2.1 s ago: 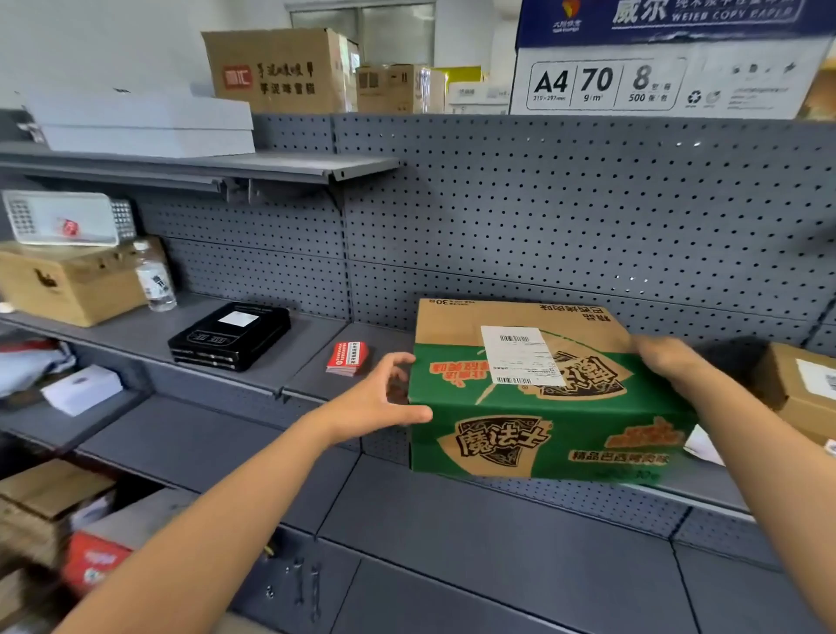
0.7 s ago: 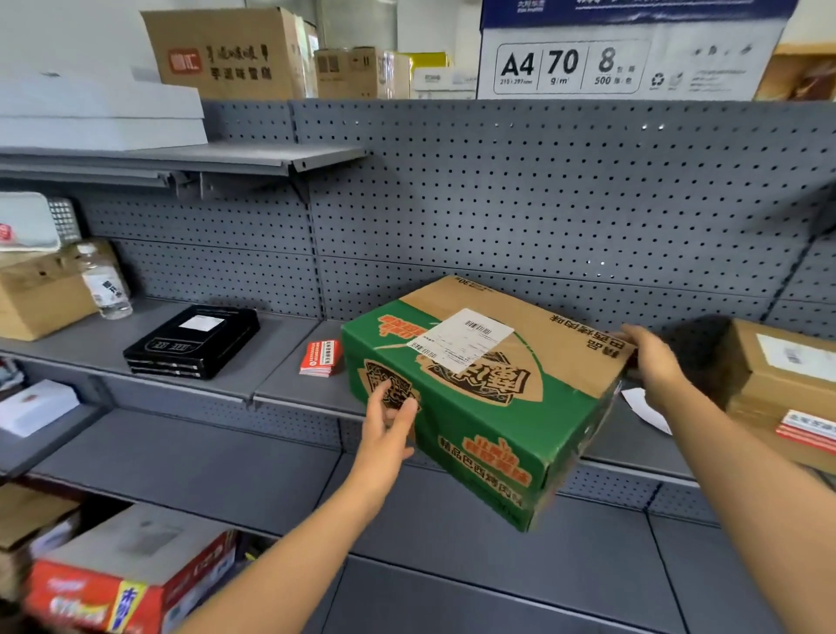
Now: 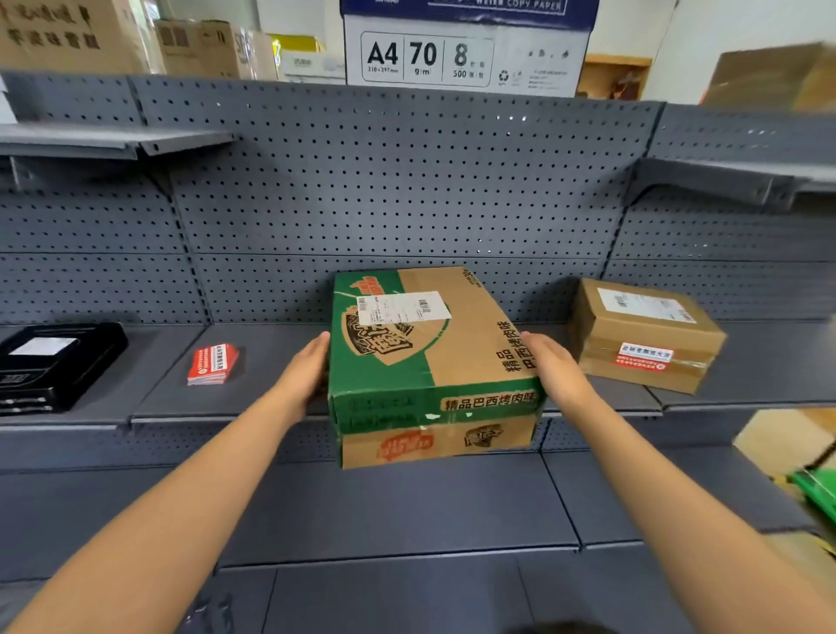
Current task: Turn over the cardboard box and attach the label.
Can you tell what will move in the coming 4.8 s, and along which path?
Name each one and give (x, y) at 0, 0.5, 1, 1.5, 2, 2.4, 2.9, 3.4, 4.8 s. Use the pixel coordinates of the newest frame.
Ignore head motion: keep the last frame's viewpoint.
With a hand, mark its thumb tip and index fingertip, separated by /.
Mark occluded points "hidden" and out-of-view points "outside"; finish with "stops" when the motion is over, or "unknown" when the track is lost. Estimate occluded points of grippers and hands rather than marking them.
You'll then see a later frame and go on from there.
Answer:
large green and brown cardboard box: (431, 362) (409, 355) (418, 357) stops
red and white sticker label: hidden hidden hidden hidden (213, 361) (221, 350) (323, 302) (412, 308) (423, 341)
left hand: (330, 326)/(333, 336) (308, 342)/(334, 353) (232, 341)/(242, 344) (209, 370)/(208, 357) (210, 380)/(207, 381) (208, 342)/(208, 351) (311, 305)/(316, 298) (412, 331)/(413, 319) (416, 331)/(426, 330)
right hand: (525, 331)/(512, 338) (500, 336)/(499, 328) (368, 314)/(373, 334) (262, 338)/(271, 354) (259, 340)/(269, 357) (252, 325)/(267, 345) (334, 288)/(325, 299) (429, 324)/(418, 325) (437, 325)/(429, 334)

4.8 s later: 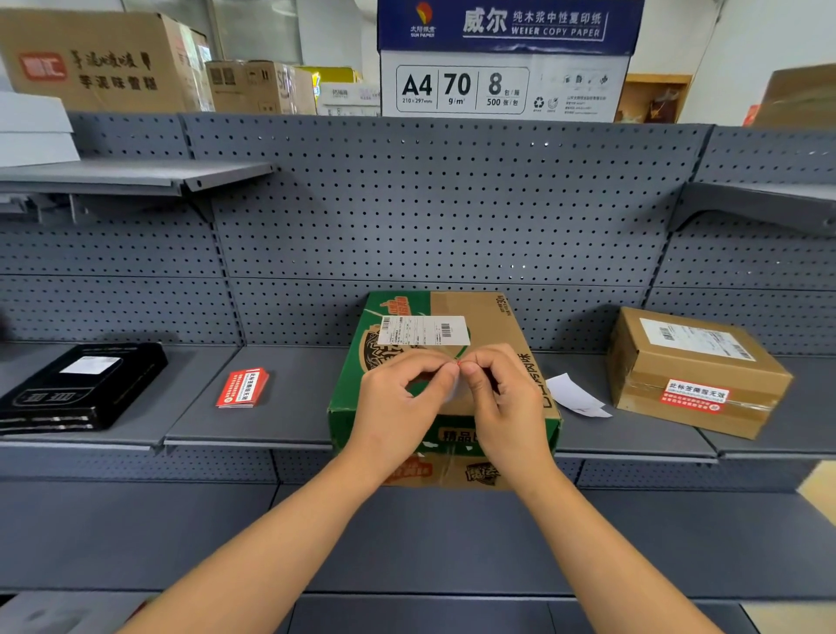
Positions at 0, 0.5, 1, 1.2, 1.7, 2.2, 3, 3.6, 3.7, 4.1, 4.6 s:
red and white sticker label: (453, 379) (445, 379) (427, 342) (420, 333) (482, 330) (473, 330) (448, 335) (453, 383) (450, 392) (432, 416) (441, 489)
red-edged label backing sheet: hidden hidden (470, 354) (490, 344) (602, 367) (572, 385) hidden hidden hidden hidden hidden
left hand: (447, 368)/(457, 367) (438, 357)/(449, 358) (395, 332)/(409, 334) (387, 329)/(399, 332) (460, 325)/(467, 326) (444, 329)/(452, 329) (460, 339)/(454, 334) (453, 399)/(439, 366) (434, 385)/(422, 357) (411, 409)/(420, 405) (417, 490)/(419, 490)
right hand: (469, 362)/(460, 371) (463, 361)/(457, 371) (504, 351)/(490, 363) (531, 346)/(526, 351) (624, 371)/(609, 370) (588, 371)/(578, 384) (459, 342)/(480, 302) (478, 398)/(489, 346) (475, 405)/(482, 347) (472, 416)/(484, 382) (476, 494)/(488, 479)

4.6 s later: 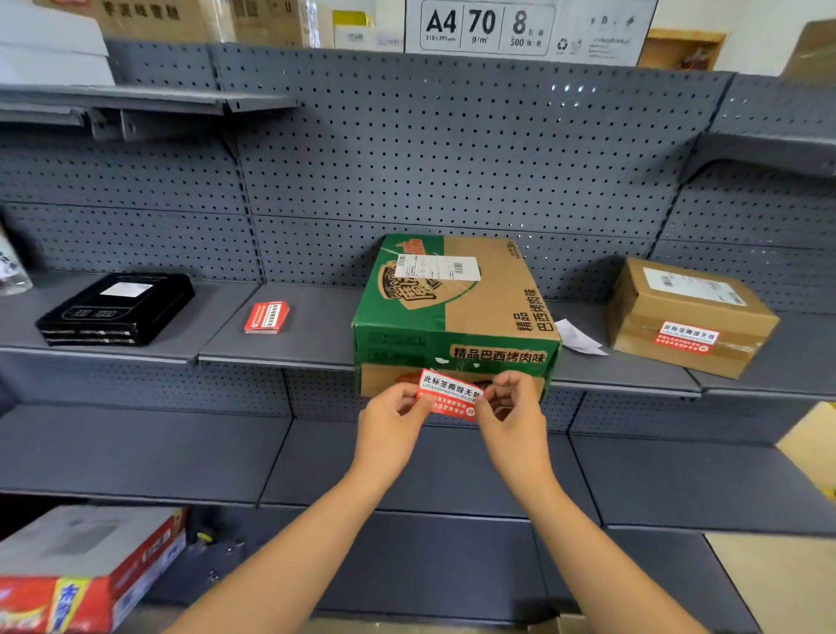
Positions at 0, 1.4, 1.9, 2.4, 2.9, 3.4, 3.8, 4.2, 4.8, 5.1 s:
red and white sticker label: (451, 395) (448, 374) stops
left hand: (430, 396)/(431, 396) (426, 372)/(425, 378) (425, 370)/(410, 393) (441, 387)/(415, 312) (438, 385)/(409, 319) (435, 355)/(411, 320) (446, 361)/(410, 322) (443, 378)/(410, 321) (422, 377)/(403, 317) (394, 338)/(364, 302)
right hand: (482, 401)/(493, 386) (473, 372)/(485, 375) (477, 372)/(487, 374) (477, 381)/(515, 326) (475, 382)/(501, 326) (483, 355)/(507, 326) (464, 354)/(497, 325) (465, 381)/(494, 320) (486, 372)/(504, 323) (538, 332)/(556, 309)

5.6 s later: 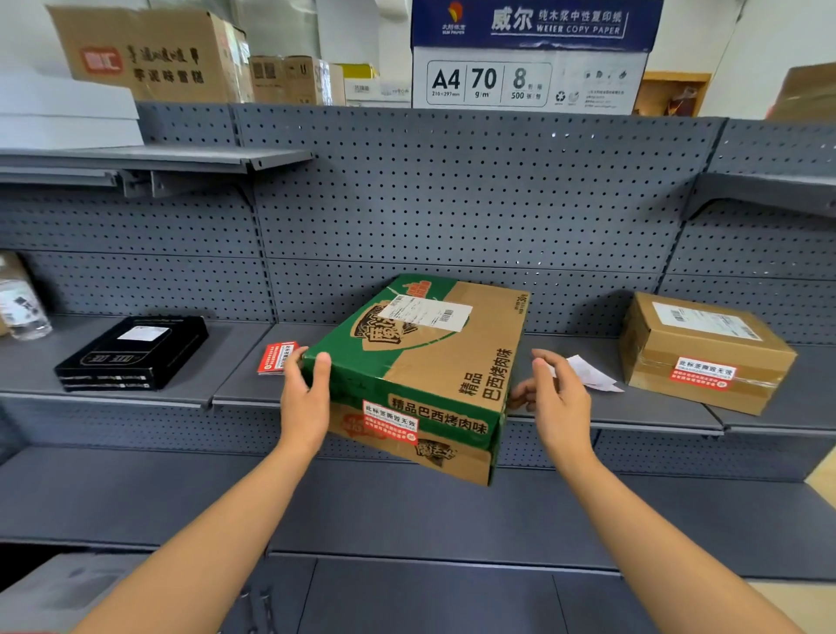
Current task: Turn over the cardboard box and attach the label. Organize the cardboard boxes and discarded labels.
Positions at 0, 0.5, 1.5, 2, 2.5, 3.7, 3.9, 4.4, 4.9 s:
large green and brown cardboard box: (425, 369) (427, 372) (443, 367) (452, 353) (436, 342) (440, 351) stops
small brown cardboard box: (705, 352) (705, 352) (705, 352) (705, 352) (705, 352) (705, 352) (735, 338) (728, 296) (552, 240)
left hand: (322, 354)/(312, 348) (313, 373)/(317, 381) (331, 322)/(334, 330) (359, 296)/(360, 308) (335, 310)/(342, 314) (641, 300)/(625, 299) (656, 316)/(643, 322) (644, 277)/(650, 283) (483, 224)/(489, 228)
right hand: (537, 361)/(526, 357) (528, 301)/(543, 302) (556, 325)/(545, 334) (561, 337)/(560, 351) (541, 339)/(542, 350) (785, 316)/(787, 322) (784, 334)/(803, 340) (773, 298)/(756, 305) (616, 230)/(598, 235)

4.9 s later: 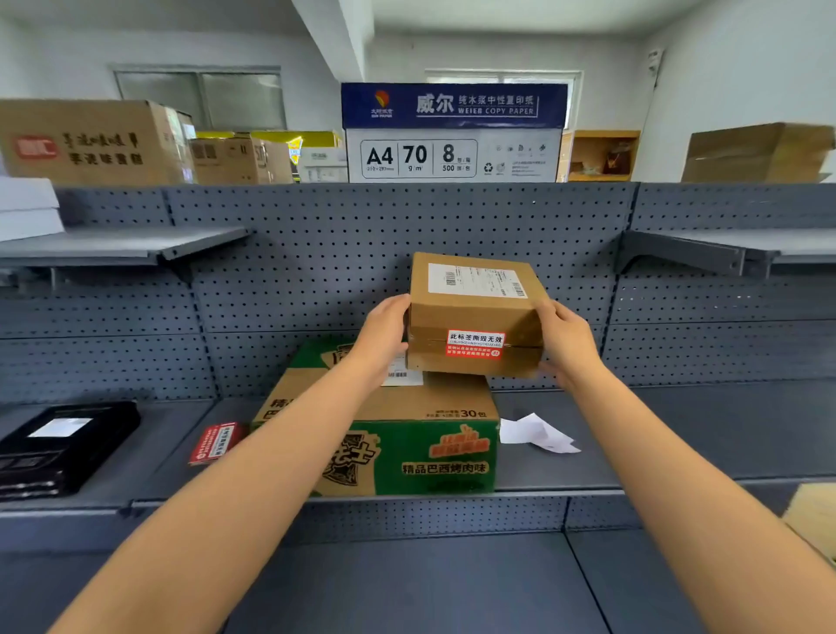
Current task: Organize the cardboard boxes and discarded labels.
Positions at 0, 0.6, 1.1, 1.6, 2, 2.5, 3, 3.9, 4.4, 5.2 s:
small brown cardboard box: (475, 315) (391, 342) (388, 345) (385, 345) (378, 344) stops
bunch of white backing papers: (538, 434) (538, 434) (538, 434) (538, 434) (538, 434) (538, 434) (538, 434) (549, 437) (557, 430) (617, 455)
left hand: (412, 298)/(421, 300) (308, 327)/(318, 327) (310, 308)/(319, 313) (293, 319)/(317, 329) (305, 319)/(323, 323) (322, 327)/(325, 318) (495, 351)/(499, 347) (564, 458)/(541, 433) (546, 426)/(544, 431) (601, 436)/(593, 414)
right hand: (542, 297)/(527, 301) (449, 304)/(446, 313) (452, 316)/(443, 335) (437, 319)/(438, 320) (410, 345)/(431, 322) (441, 340)/(450, 324) (542, 359)/(542, 348) (577, 425)/(577, 436) (572, 414)/(569, 419) (625, 469)/(614, 459)

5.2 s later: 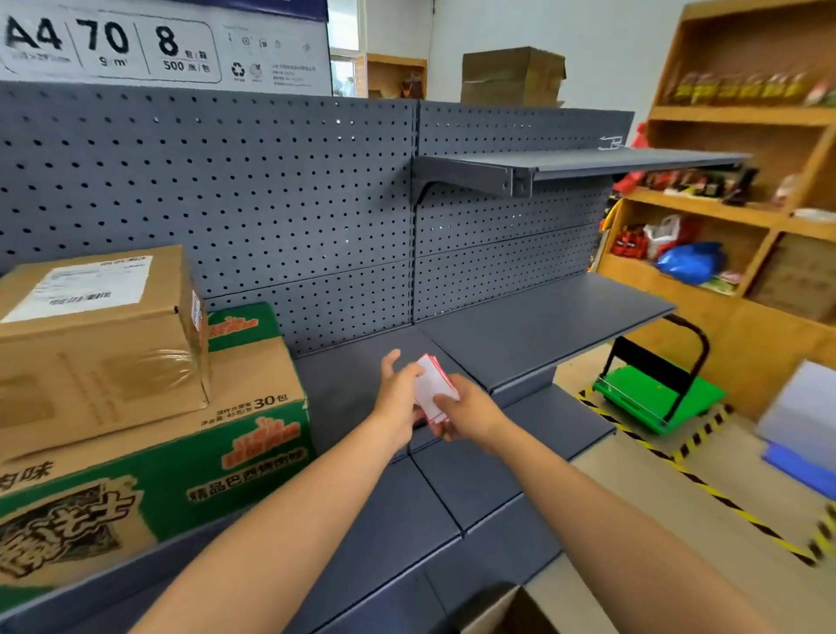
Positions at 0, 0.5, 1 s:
bunch of white backing papers: (435, 387) (519, 460) (574, 560)
left hand: (418, 375)/(408, 354) (506, 467)/(510, 452) (568, 553)/(574, 542)
right hand: (442, 401)/(432, 393) (545, 486)/(548, 468) (614, 576)/(612, 566)

